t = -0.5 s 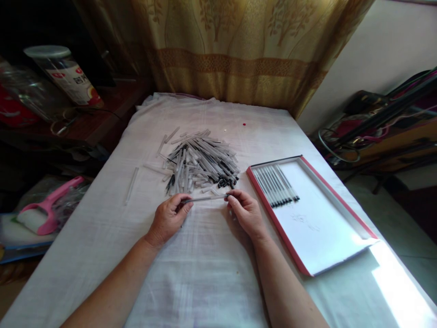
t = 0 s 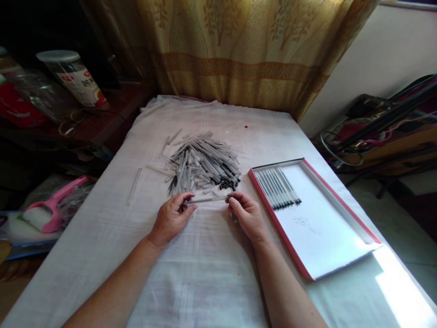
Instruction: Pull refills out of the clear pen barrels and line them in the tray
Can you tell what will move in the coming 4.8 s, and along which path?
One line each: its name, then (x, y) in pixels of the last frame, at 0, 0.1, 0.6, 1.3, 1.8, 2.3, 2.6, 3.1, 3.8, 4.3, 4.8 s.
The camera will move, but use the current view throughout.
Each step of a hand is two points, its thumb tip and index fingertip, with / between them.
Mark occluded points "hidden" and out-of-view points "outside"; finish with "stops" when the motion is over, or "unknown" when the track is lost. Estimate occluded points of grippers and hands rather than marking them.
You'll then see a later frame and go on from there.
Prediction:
clear pen with black end: (209, 200) (209, 200) (211, 202) (223, 195) (223, 196) (219, 197) (215, 199) (216, 209) (232, 196) (300, 182) (291, 184)
left hand: (194, 204)/(194, 197) (195, 205)/(196, 201) (196, 207)/(197, 204) (194, 187)/(191, 183) (189, 190)/(188, 182) (192, 194)/(186, 191) (196, 197)/(189, 194) (204, 209)/(202, 205) (199, 201)/(195, 190) (201, 202)/(198, 197) (199, 202)/(197, 197)
right hand: (229, 198)/(227, 198) (229, 198)/(227, 197) (224, 202)/(224, 195) (237, 194)/(234, 192) (238, 195)/(234, 195) (234, 197)/(230, 196) (229, 199)/(225, 198) (227, 211)/(222, 210) (240, 199)/(233, 195) (303, 187)/(300, 184) (292, 186)/(288, 182)

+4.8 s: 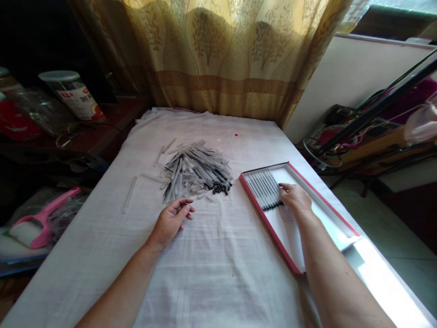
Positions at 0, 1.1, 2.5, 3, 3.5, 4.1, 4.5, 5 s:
thin black pen refill: hidden hidden (224, 170) (235, 184) (236, 184) (202, 199) hidden hidden
left hand: (194, 206)/(192, 202) (190, 203)/(190, 202) (183, 203)/(186, 197) (183, 204)/(187, 198) (184, 204)/(188, 199) (194, 211)/(197, 202) (188, 206)/(190, 201) (190, 209)/(194, 203)
right hand: (281, 189)/(278, 185) (217, 180)/(217, 181) (232, 172)/(230, 171) (252, 177)/(250, 178) (254, 177)/(253, 178) (215, 196)/(209, 189) (235, 195)/(232, 193) (226, 196)/(225, 194)

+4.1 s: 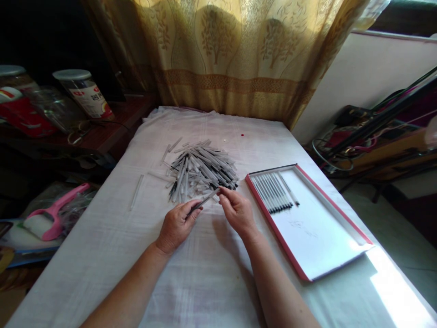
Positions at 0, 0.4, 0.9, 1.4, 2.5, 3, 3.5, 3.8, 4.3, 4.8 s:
clear pen barrel: (203, 201) (200, 198) (203, 200) (208, 202) (208, 206) (209, 206) (209, 205) (210, 205) (211, 204) (216, 203)
left hand: (199, 211)/(201, 202) (193, 205)/(195, 201) (195, 208)/(198, 203) (197, 209)/(200, 205) (197, 210)/(202, 206) (197, 210)/(202, 207) (197, 208)/(197, 208) (197, 209)/(198, 209) (198, 208)/(197, 210) (203, 207)/(202, 208)
right hand: (220, 196)/(214, 189) (240, 195)/(237, 194) (232, 196)/(230, 195) (225, 202)/(224, 198) (224, 204)/(223, 209) (225, 206)/(223, 203) (229, 203)/(227, 200) (230, 201)/(228, 199) (230, 201)/(228, 199) (235, 201)/(233, 200)

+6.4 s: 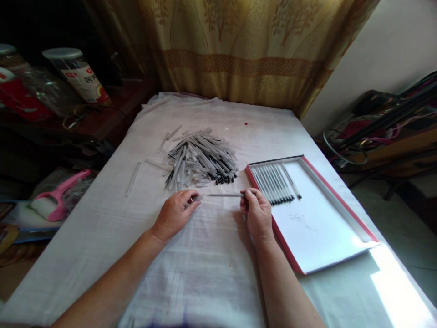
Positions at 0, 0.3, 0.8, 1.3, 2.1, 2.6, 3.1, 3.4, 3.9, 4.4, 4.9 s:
clear pen barrel: (225, 195) (220, 198) (210, 206) (208, 203) (290, 180) stops
clear pen barrel: hidden hidden hidden hidden hidden hidden hidden hidden (206, 175) (191, 180) (190, 177)
left hand: (198, 200)/(199, 198) (200, 203)/(201, 200) (200, 208)/(200, 207) (198, 203)/(198, 201) (191, 188)/(196, 183) (177, 182)/(182, 179) (173, 180)/(177, 176) (173, 180)/(178, 177) (185, 187)/(185, 174) (184, 188)/(188, 181) (180, 185)/(182, 180)
right hand: (246, 190)/(241, 194) (241, 192)/(237, 196) (224, 208)/(221, 206) (220, 205)/(217, 206) (295, 186)/(290, 181) (294, 185)/(289, 180) (256, 168)/(252, 165) (214, 172)/(215, 170) (226, 176)/(224, 177) (223, 171)/(223, 171) (240, 166)/(240, 167)

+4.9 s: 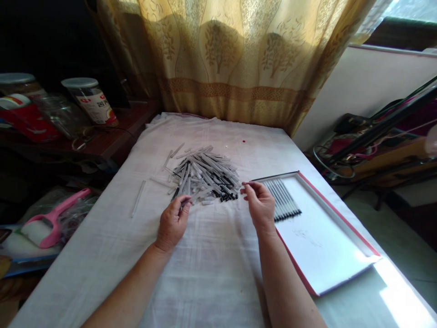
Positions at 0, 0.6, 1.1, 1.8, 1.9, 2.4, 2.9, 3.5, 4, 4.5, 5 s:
clear pen barrel: (197, 195) (199, 197) (200, 199) (205, 203) (209, 203) (200, 199) (204, 203) (210, 207) stops
thin black pen refill: (236, 184) (244, 185) (237, 190) (231, 194) (214, 202) hidden hidden hidden hidden hidden hidden
left hand: (188, 204)/(189, 198) (188, 205)/(191, 200) (190, 205)/(192, 200) (195, 208)/(197, 204) (198, 211)/(201, 206) (193, 207)/(195, 203) (195, 209)/(196, 205) (197, 211)/(200, 207) (199, 212)/(203, 209) stops
right hand: (245, 184)/(245, 184) (259, 178)/(261, 181) (253, 182)/(254, 185) (243, 186)/(244, 187) (231, 192)/(229, 193) (244, 192)/(240, 188) (235, 199)/(231, 195) (227, 207)/(225, 203) (228, 207)/(225, 214) (228, 210)/(225, 207) (229, 210)/(226, 206)

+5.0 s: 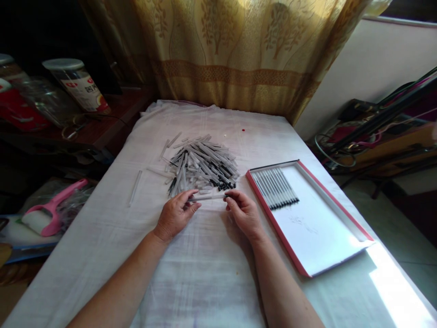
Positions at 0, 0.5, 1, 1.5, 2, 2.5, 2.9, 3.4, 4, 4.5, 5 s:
clear pen barrel: (208, 198) (210, 200) (211, 199) (213, 197) (220, 200) (231, 191) (230, 190) (227, 190) (221, 196) (213, 210) (211, 209)
left hand: (198, 202)/(199, 195) (198, 203)/(199, 203) (199, 203)/(199, 205) (200, 202)/(199, 204) (210, 205)/(209, 203) (200, 188)/(200, 183) (197, 187)/(199, 183) (200, 192)/(200, 188) (203, 201)/(204, 197) (202, 211)/(204, 208) (201, 211)/(204, 208)
right hand: (226, 199)/(224, 196) (228, 198)/(226, 196) (230, 196)/(228, 195) (233, 195)/(230, 194) (235, 195)/(236, 194) (248, 188)/(249, 190) (250, 187)/(248, 190) (248, 188)/(246, 190) (239, 192)/(238, 193) (225, 213)/(222, 212) (222, 211)/(219, 213)

